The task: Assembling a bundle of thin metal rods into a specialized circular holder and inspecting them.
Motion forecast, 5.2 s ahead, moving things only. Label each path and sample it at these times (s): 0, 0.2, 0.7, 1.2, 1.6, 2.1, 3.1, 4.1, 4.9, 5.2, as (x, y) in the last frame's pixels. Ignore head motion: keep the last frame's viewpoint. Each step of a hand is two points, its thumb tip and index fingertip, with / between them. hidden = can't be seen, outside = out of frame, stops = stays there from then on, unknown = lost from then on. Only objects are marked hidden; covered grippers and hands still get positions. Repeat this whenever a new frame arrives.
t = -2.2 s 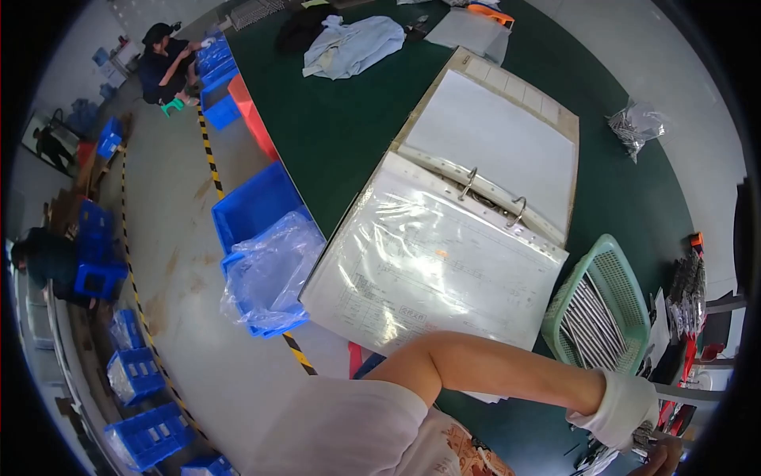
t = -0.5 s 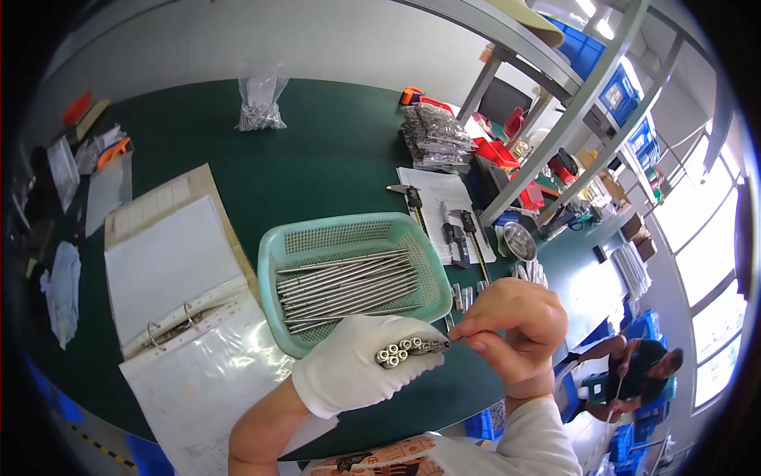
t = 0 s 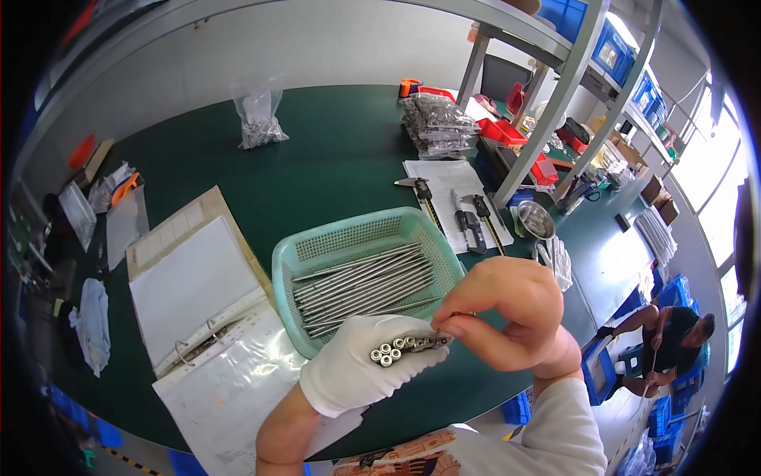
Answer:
bundle of thin metal rods: (402, 347) (397, 351) (394, 346) (388, 347) stops
small steel gauge pin: (458, 315) (428, 343) (434, 336) (415, 337) (408, 335) hidden hidden hidden hidden hidden
left hand: (440, 358)/(443, 333) (437, 362)/(441, 336) (435, 357)/(439, 331) (431, 356)/(435, 329) (434, 351)/(437, 327) (433, 357)/(438, 331) (428, 357)/(434, 330) (418, 349)/(420, 338) (421, 340)/(417, 331) (424, 338)/(421, 328)
right hand: (444, 326)/(446, 317) (441, 336)/(443, 328) (450, 326)/(462, 320) (431, 331)/(442, 325) (428, 326)/(440, 319) (429, 328)/(430, 324) (424, 332)/(432, 330) (406, 348)/(438, 337) (397, 337)/(414, 327) (407, 341)/(429, 332)

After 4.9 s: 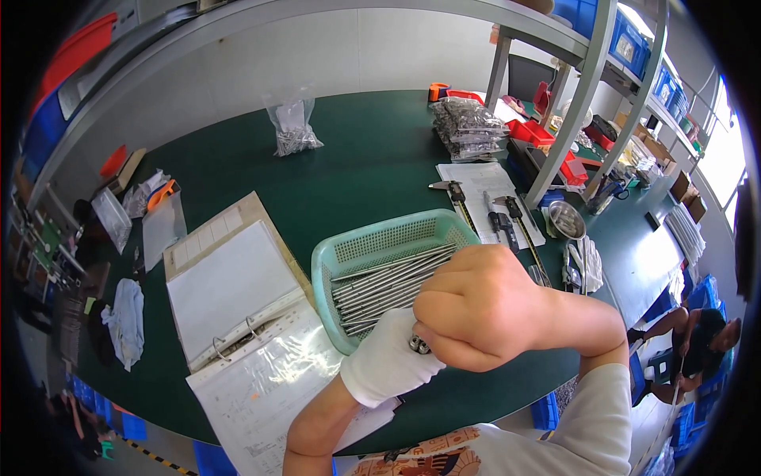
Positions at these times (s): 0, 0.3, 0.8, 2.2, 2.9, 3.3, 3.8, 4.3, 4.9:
bundle of thin metal rods: (419, 344) (421, 345) (421, 342) (435, 321) (441, 271) (423, 331) (481, 334) (440, 336) (437, 334)
left hand: (452, 335)/(448, 327) (455, 334)/(452, 324) (452, 346)/(452, 334) (462, 330)/(454, 314) (473, 269)/(453, 260) (349, 276)/(371, 303) (380, 308)/(390, 334) (431, 323)/(441, 330) (465, 338)/(462, 326)
right hand: (428, 329)/(444, 319) (438, 331)/(458, 323) (435, 337)/(450, 326) (424, 315)/(451, 308) (530, 263)/(526, 274) (483, 358)/(468, 360) (518, 349)/(497, 345) (450, 379)/(433, 376) (418, 376)/(398, 368)

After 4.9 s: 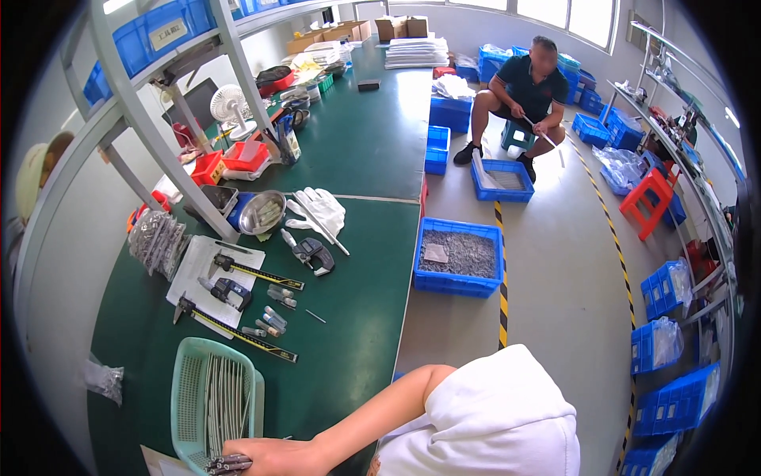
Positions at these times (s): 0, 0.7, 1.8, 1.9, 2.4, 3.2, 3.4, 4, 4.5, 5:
bundle of thin metal rods: (228, 464) hidden (250, 453) (244, 456) (194, 423) (192, 416) (188, 410) (197, 415) (220, 450) (228, 458)
left hand: (238, 452)/(241, 435) (238, 475)/(237, 460) (192, 472)/(212, 471) (190, 465)/(212, 467) (184, 408)/(209, 410) (198, 402)/(211, 406) (187, 396)/(199, 396) (193, 402)/(206, 402) (217, 429)/(225, 434) (227, 437)/(231, 442)
right hand: outside outside (302, 466)/(323, 457) (309, 467)/(330, 457) (329, 459)/(340, 453) (305, 442)/(305, 445) (302, 449)/(300, 451) (309, 445)/(321, 448) (210, 425)/(219, 415) (188, 446)/(192, 435)

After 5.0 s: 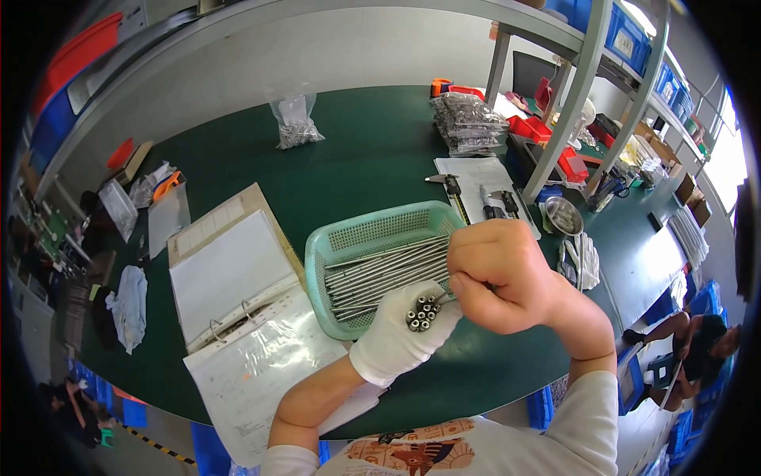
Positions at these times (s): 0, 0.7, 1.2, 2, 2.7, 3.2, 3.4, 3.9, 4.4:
bundle of thin metal rods: (422, 314) (464, 283) (464, 279) (432, 315) (426, 318) stops
small steel gauge pin: (444, 295) (454, 281) (462, 271) (442, 294) (428, 293) (433, 295) (437, 298) (431, 303) (442, 295)
left hand: (460, 307)/(450, 311) (486, 291)/(482, 282) (487, 286)/(476, 286) (467, 313)/(462, 311) (463, 310)/(459, 307) (463, 313)/(456, 308) (462, 314)/(458, 306) (462, 312)/(459, 305) (463, 314)/(454, 314)
right hand: (459, 281)/(478, 281) (470, 266)/(481, 262) (471, 262)/(470, 257) (455, 281)/(460, 275) (440, 279)/(447, 272) (447, 287)/(454, 280) (451, 292)/(457, 285) (450, 296)/(449, 290) (452, 293)/(458, 286)

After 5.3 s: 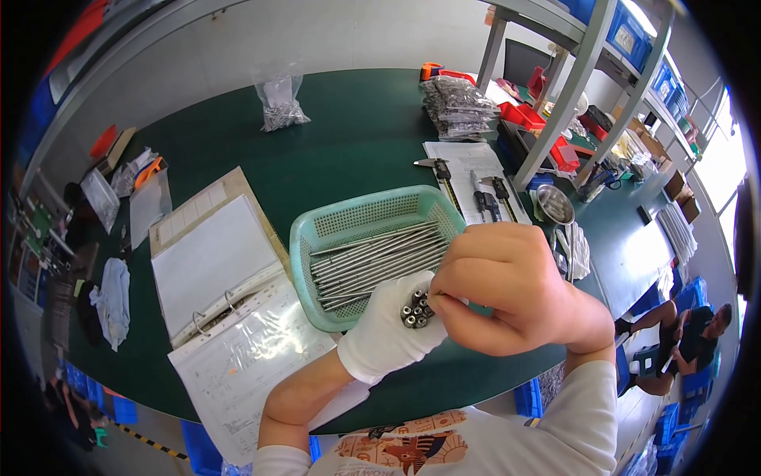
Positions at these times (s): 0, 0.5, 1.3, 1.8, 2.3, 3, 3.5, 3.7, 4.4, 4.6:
bundle of thin metal rods: (417, 311) (420, 312) (416, 313) (419, 314) (394, 306) (413, 316) (419, 313) stops
small steel gauge pin: (428, 296) (425, 297) (421, 298) (425, 306) (371, 300) (398, 307) hidden hidden hidden hidden
left hand: (454, 309)/(452, 298) (452, 319)/(450, 302) (458, 312)/(457, 296) (459, 317)/(456, 300) (441, 300)/(432, 306) (455, 305)/(441, 321) (460, 305)/(457, 307) (460, 306)/(459, 303) stops

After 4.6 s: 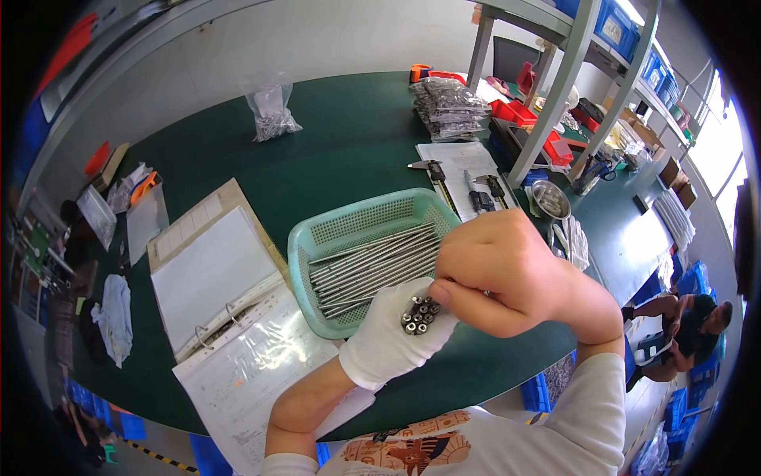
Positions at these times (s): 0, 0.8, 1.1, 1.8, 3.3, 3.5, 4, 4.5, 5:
bundle of thin metal rods: (419, 315) (423, 320) (418, 314) (418, 313) (411, 305) (406, 304) (403, 302) (413, 298) (450, 247)
small steel gauge pin: (433, 302) (417, 307) (413, 301) (418, 301) (436, 302) (443, 296) (457, 296) (455, 286) (476, 241)
small steel gauge pin: hidden hidden hidden hidden (397, 294) (388, 291) (374, 290) (387, 282) hidden
left hand: (457, 306)/(456, 302) (459, 310)/(448, 316) (456, 307)/(445, 307) (457, 308)/(450, 307) (443, 311)/(439, 295) (440, 309)/(435, 299) (440, 307)/(439, 298) (447, 300)/(449, 291) (472, 275)/(469, 265)
right hand: (439, 287)/(466, 283) (425, 288)/(443, 282) (423, 285)/(444, 280) (427, 291)/(456, 288) (451, 284)/(477, 287) (459, 280)/(485, 284) (466, 273)/(497, 277) (460, 274)/(488, 276) (490, 242)/(483, 240)

